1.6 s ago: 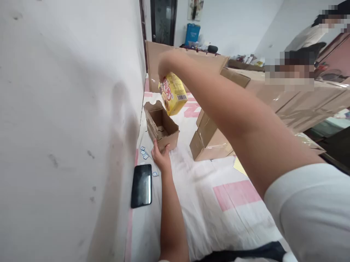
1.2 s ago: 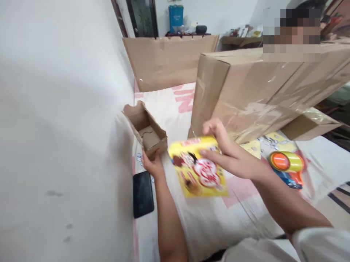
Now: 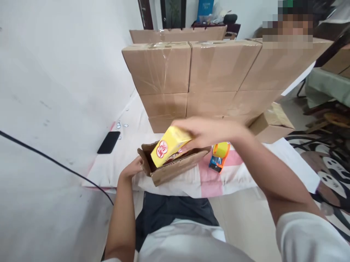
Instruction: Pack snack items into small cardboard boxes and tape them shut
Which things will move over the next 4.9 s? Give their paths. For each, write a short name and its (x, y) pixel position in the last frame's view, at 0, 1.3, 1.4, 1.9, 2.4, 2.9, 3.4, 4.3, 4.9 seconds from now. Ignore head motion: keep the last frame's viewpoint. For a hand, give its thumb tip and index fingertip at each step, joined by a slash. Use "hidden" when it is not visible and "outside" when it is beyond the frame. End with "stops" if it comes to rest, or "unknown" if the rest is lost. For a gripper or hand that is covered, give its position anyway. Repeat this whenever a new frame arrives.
small cardboard box: (172, 164) (176, 152) (177, 149) (177, 153) (177, 153) (177, 153) (177, 153) (173, 151) (171, 152)
orange and blue tape dispenser: (218, 160) (213, 161) (211, 160) (224, 187) (257, 209) (221, 168) stops
yellow tape roll: (221, 149) (218, 150) (214, 148) (218, 174) (255, 180) (224, 154) stops
left hand: (152, 155)/(151, 150) (176, 160)/(174, 144) (178, 158)/(173, 141) (214, 206)/(216, 210) (189, 187)/(188, 191) (184, 171)/(184, 167) (187, 168)/(172, 151) (182, 163)/(186, 149) (178, 162)/(183, 150)
right hand: (178, 156)/(168, 139) (213, 154)/(217, 152) (212, 154)/(213, 154) (236, 200)/(221, 195) (278, 183)/(260, 182) (230, 160)/(236, 156) (209, 157)/(208, 161) (241, 130)/(241, 128) (238, 140)/(237, 143)

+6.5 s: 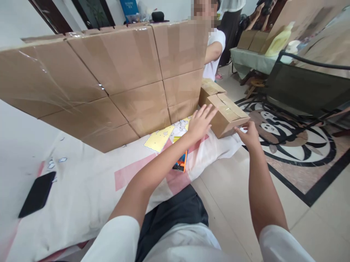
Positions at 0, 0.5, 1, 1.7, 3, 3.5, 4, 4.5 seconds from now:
small cardboard box: (227, 115) (218, 103) stops
small cardboard box: hidden hidden (44, 128) (18, 140) (107, 227) (119, 210) (116, 209) (108, 208)
purple soft pack: hidden hidden hidden (67, 115) (111, 181) (98, 219) (76, 236) (76, 236)
left hand: (207, 122)/(216, 108) (96, 192)/(94, 182) unknown
right hand: (233, 127)/(242, 124) (231, 126)/(232, 129) (96, 165)/(89, 169) (65, 125)/(75, 114) (149, 149)/(143, 135) (116, 194)/(117, 192) (134, 164)/(134, 164) (158, 164)/(154, 147)

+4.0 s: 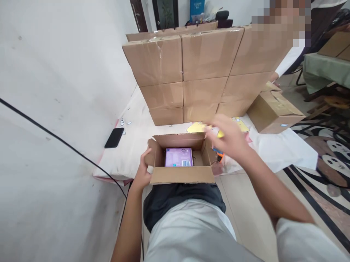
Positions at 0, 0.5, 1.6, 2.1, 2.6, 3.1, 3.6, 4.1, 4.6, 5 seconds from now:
orange and blue tape dispenser: (220, 154) (220, 154) (224, 165) (212, 152) (204, 144) (208, 149) (212, 145) stops
yellow tape roll: (222, 137) (222, 137) (216, 151) (205, 169) (194, 186) (192, 184) (194, 187) (186, 195) (175, 193) (169, 189)
small cardboard box: (180, 159) (183, 153) (182, 145) (182, 145) (182, 145) (182, 145) (182, 145) (182, 145) (166, 142) (166, 138)
left hand: (162, 170)/(150, 150) (159, 157)/(151, 143) (212, 173)/(211, 175) (190, 170)/(189, 174) (178, 169)/(177, 167) (188, 177)/(180, 166) (195, 189)/(183, 168) (190, 192)/(168, 162) (178, 187)/(157, 160) (168, 182)/(146, 155)
right hand: (205, 132)/(200, 133) (213, 142)/(210, 129) (215, 163)/(214, 163) unknown

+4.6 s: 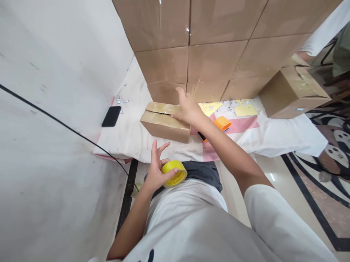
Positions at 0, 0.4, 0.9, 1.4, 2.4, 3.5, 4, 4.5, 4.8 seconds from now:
yellow tape roll: (174, 173) (167, 169) (168, 160) (178, 150) (179, 145) (215, 120) (218, 110) (214, 111) (214, 114)
left hand: (177, 168)/(155, 140) (166, 162)/(143, 134) (158, 143)/(161, 138) (173, 159)/(161, 138) (176, 157)/(174, 156) (198, 139)/(190, 144) (204, 123)/(200, 126) (204, 121)/(200, 125) (205, 124)/(199, 125)
right hand: (173, 115)/(174, 101) (185, 103)/(183, 101) (182, 164)/(177, 145) (191, 150)/(190, 141) (192, 145)/(187, 143) (216, 116)/(212, 117) (219, 114)/(216, 106) (218, 125)/(217, 106) (223, 128)/(221, 111)

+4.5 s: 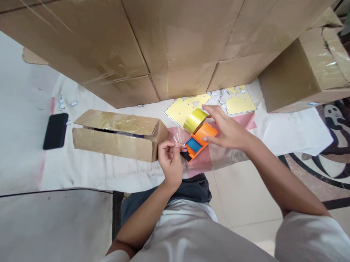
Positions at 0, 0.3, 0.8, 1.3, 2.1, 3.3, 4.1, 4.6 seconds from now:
orange and blue tape dispenser: (199, 140) (202, 143) (196, 141) (200, 143) (197, 151) (184, 168) (182, 154) (182, 152)
yellow tape roll: (195, 121) (195, 122) (187, 128) (194, 126) (200, 134) (189, 157) (190, 154) (190, 151)
left hand: (178, 143)/(174, 146) (181, 148)/(174, 146) (183, 151)/(172, 145) (176, 158)/(166, 147) (179, 180)/(175, 169) (175, 193)/(174, 180) (174, 185)/(173, 174) (169, 187)/(168, 176)
right hand: (201, 142)/(199, 111) (209, 141)/(205, 119) (196, 134)/(187, 112) (198, 125)/(195, 115) (203, 133)/(207, 116) (190, 169)/(184, 156) (195, 164)/(180, 153) (185, 164)/(196, 130)

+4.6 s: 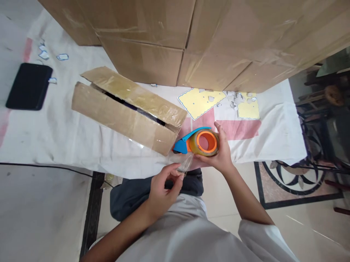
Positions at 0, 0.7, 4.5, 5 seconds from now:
orange and blue tape dispenser: (197, 143) (202, 154) (249, 203) (241, 146)
yellow tape roll: (205, 144) (208, 139) (258, 177) (255, 133)
left hand: (180, 177)/(180, 165) (183, 161)/(177, 154) (159, 182)/(155, 186) (150, 179)/(148, 175)
right hand: (196, 156)/(218, 124) (222, 144)/(227, 130) (270, 164)/(237, 175) (277, 130)/(251, 130)

